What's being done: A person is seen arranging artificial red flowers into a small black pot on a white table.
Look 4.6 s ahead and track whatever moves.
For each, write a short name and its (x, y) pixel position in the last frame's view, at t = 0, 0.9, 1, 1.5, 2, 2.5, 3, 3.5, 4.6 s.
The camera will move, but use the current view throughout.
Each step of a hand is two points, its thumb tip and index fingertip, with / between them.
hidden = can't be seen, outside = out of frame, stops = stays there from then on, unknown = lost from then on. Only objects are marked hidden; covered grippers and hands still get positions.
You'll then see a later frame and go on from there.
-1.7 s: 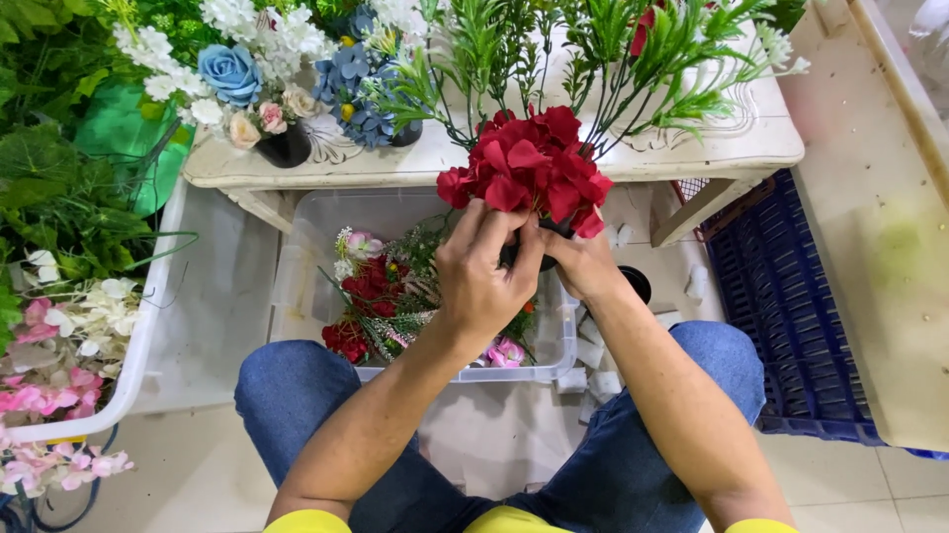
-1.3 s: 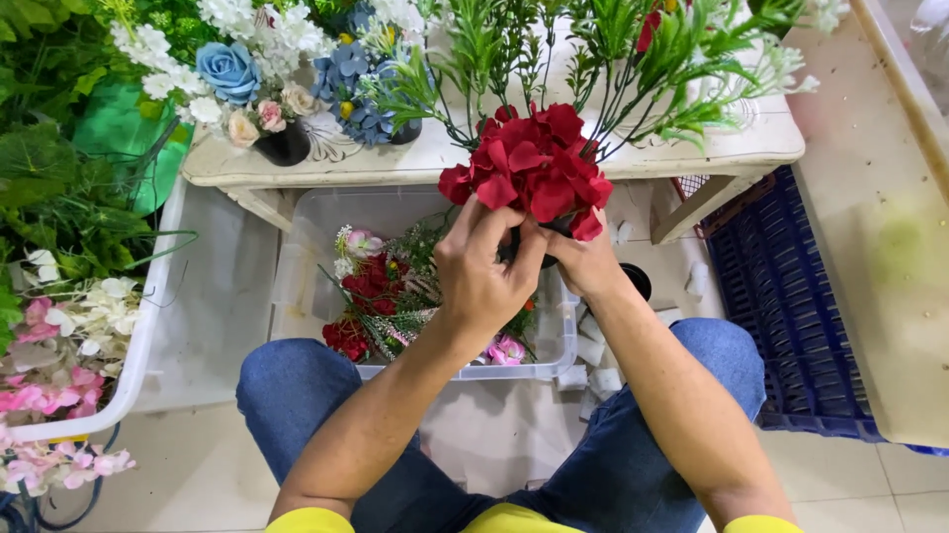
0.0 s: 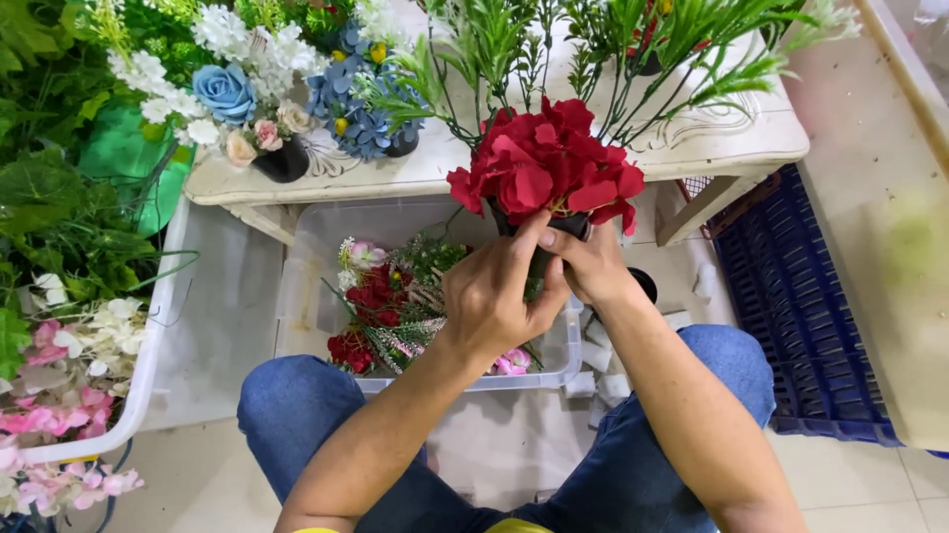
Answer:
left hand: (560, 257)/(553, 207) (557, 257)/(543, 214) (558, 258)/(546, 219) (549, 275)/(547, 229) (534, 250)/(540, 231) (538, 247)/(550, 196) (536, 247)/(549, 207) (521, 240)/(512, 200) (531, 239)/(519, 189)
right hand: (534, 229)/(542, 186) (528, 224)/(540, 198) (530, 221)/(542, 194) (534, 228)/(546, 205) (528, 222)/(544, 200) (533, 224)/(543, 201) (536, 229)/(545, 196) (551, 222)/(554, 176) (552, 210)/(545, 196)

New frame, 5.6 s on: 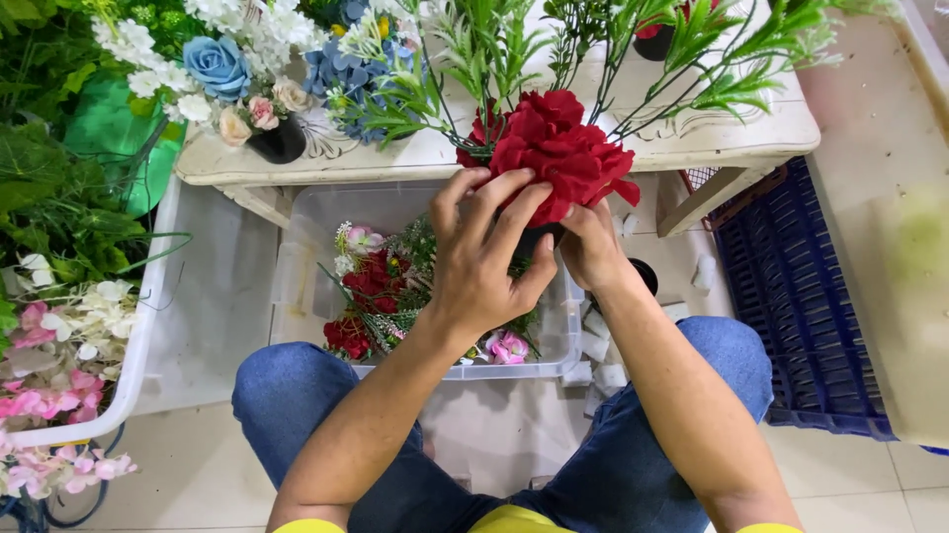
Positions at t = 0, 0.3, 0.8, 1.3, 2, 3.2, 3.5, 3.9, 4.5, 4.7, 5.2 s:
left hand: (548, 233)/(552, 185) (540, 233)/(543, 188) (550, 241)/(553, 203) (545, 235)/(551, 196) (544, 234)/(557, 193) (551, 232)/(569, 183) (550, 236)/(564, 193) (556, 233)/(563, 196) (565, 234)/(573, 202) (570, 239)/(580, 208) (544, 226)/(544, 165)
right hand: (551, 204)/(542, 173) (557, 204)/(542, 170) (540, 219)/(533, 186) (545, 221)/(539, 184) (541, 213)/(535, 187) (543, 210)/(538, 194) (541, 204)/(536, 192) (538, 210)/(533, 196) (555, 211)/(546, 200) (564, 210)/(555, 199) (571, 203)/(558, 177)

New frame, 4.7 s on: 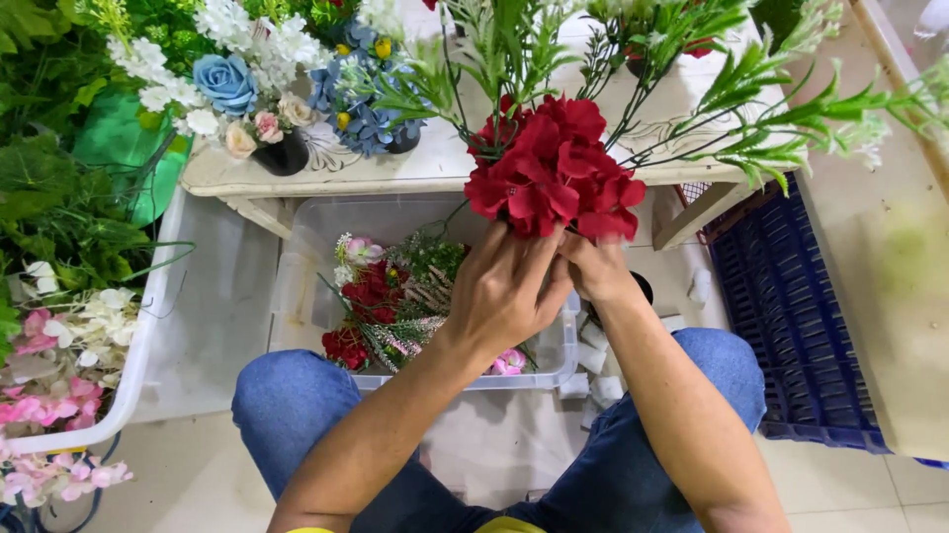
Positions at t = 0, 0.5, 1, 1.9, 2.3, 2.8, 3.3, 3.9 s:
left hand: (563, 251)/(572, 220) (538, 238)/(538, 180) (537, 249)/(509, 199) (527, 238)/(520, 200) (515, 221)/(497, 211) (561, 233)/(566, 183) (512, 217)/(498, 197) (542, 205)/(520, 157)
right hand: (560, 223)/(551, 212) (566, 216)/(553, 191) (575, 226)/(573, 213) (576, 214)/(558, 200) (576, 214)/(565, 203) (571, 203)/(554, 193) (564, 210)/(568, 216) (545, 218)/(565, 229)

